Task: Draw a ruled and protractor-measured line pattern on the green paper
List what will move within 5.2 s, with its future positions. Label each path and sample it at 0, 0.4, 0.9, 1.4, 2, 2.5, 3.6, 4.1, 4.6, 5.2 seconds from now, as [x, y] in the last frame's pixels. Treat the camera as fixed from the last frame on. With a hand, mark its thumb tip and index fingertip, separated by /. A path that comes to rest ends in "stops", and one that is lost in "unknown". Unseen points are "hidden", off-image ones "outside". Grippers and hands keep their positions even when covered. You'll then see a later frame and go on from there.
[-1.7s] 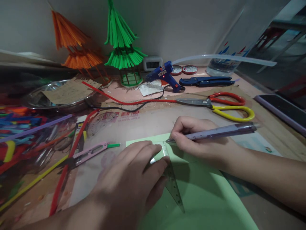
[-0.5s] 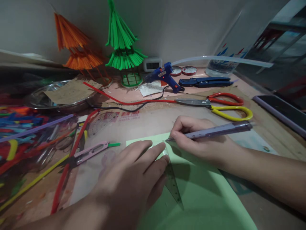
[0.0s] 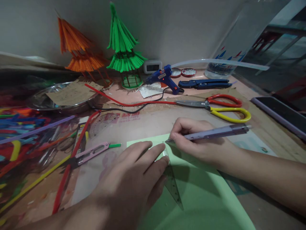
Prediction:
purple pen: [209, 134] [209, 133] [209, 135] [213, 141] [215, 152] [218, 164] [216, 157] [215, 163] stops
clear triangle ruler: [168, 174] [168, 174] [168, 175] [168, 176] [167, 173] [167, 173] [165, 175] [166, 179] stops
left hand: [170, 172]/[168, 162] [169, 170]/[167, 161] [169, 169]/[168, 161] [162, 168]/[168, 167] [160, 170]/[165, 165] [163, 170]/[164, 162] [173, 185]/[165, 171] [170, 180]/[165, 169] stops
right hand: [170, 136]/[176, 142] [171, 136]/[177, 141] [170, 137]/[175, 142] [173, 147]/[179, 151] [178, 166]/[185, 172] [180, 192]/[193, 191] [183, 185]/[193, 191] [182, 195]/[194, 199] [181, 196]/[193, 200] [181, 198]/[194, 201]

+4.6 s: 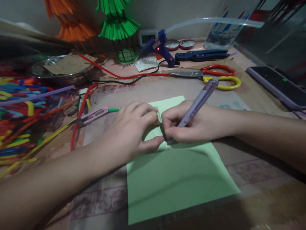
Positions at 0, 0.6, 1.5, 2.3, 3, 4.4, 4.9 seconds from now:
purple pen: [194, 110] [193, 110] [206, 80] [194, 110] [193, 110] [193, 88] [191, 88]
right hand: [167, 137]/[175, 138] [166, 137]/[176, 139] [165, 84]/[168, 94] [161, 131]/[180, 133] [161, 132]/[180, 134] [164, 98]/[170, 99] [163, 98]/[170, 99]

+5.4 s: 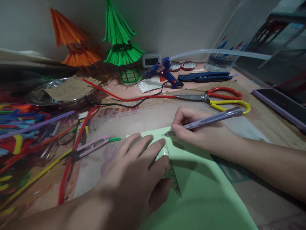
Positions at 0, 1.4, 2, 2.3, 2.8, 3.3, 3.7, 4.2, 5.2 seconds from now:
purple pen: [204, 122] [203, 112] [208, 110] [206, 112] [199, 119] [201, 119] [197, 120] [196, 121] [203, 163]
clear triangle ruler: [169, 171] [138, 168] [138, 168] [138, 168] [138, 168] [129, 170] [105, 180] [105, 180] hidden
left hand: [168, 170]/[168, 162] [89, 130]/[91, 124] [99, 143]/[98, 133] [100, 130]/[98, 120] [125, 156]/[129, 137] [124, 194]/[116, 168] [106, 125]/[103, 115] [105, 119]/[103, 116] [162, 178]/[150, 134]
right hand: [172, 129]/[178, 131] [177, 109]/[179, 116] [179, 106]/[182, 112] [178, 107]/[181, 113] [176, 114]/[172, 111] [176, 113]/[172, 111] [176, 114]/[170, 111] [174, 116]/[168, 111] [182, 173]/[175, 152]

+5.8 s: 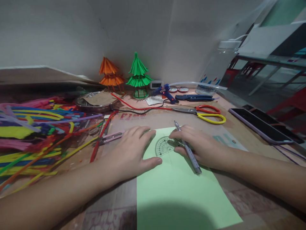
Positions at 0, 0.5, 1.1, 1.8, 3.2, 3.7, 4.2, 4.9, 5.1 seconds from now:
purple pen: [187, 148] [190, 154] [189, 157] [190, 153] [192, 147] [187, 155] [187, 156] stops
clear semicircular protractor: [166, 146] [165, 146] [167, 153] [169, 149] [168, 151] stops
left hand: [160, 159]/[155, 133] [156, 157]/[157, 135] [162, 166]/[160, 150] [154, 154]/[167, 145] [154, 153]/[165, 143] [158, 158]/[162, 144] [158, 158]/[159, 154] [157, 161]/[161, 155] [158, 160]/[162, 155]
right hand: [174, 149]/[171, 140] [176, 155]/[170, 149] [175, 160]/[173, 151] [174, 158]/[174, 146] [177, 143]/[180, 141] [174, 158]/[176, 149] [175, 155]/[174, 150] [176, 158]/[175, 154] [176, 158]/[173, 153]

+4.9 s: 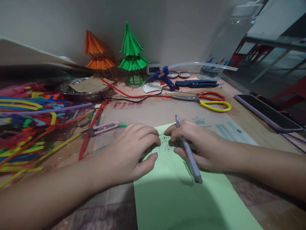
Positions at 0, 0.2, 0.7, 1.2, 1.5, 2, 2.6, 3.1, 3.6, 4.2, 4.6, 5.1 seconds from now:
right hand: [176, 150]/[174, 145] [176, 149]/[172, 144] [175, 149]/[171, 144] [176, 149]/[171, 144] [176, 149]/[171, 144] [179, 147]/[170, 144] [179, 147]/[171, 145] [178, 147]/[171, 139] [177, 148]/[171, 142] stops

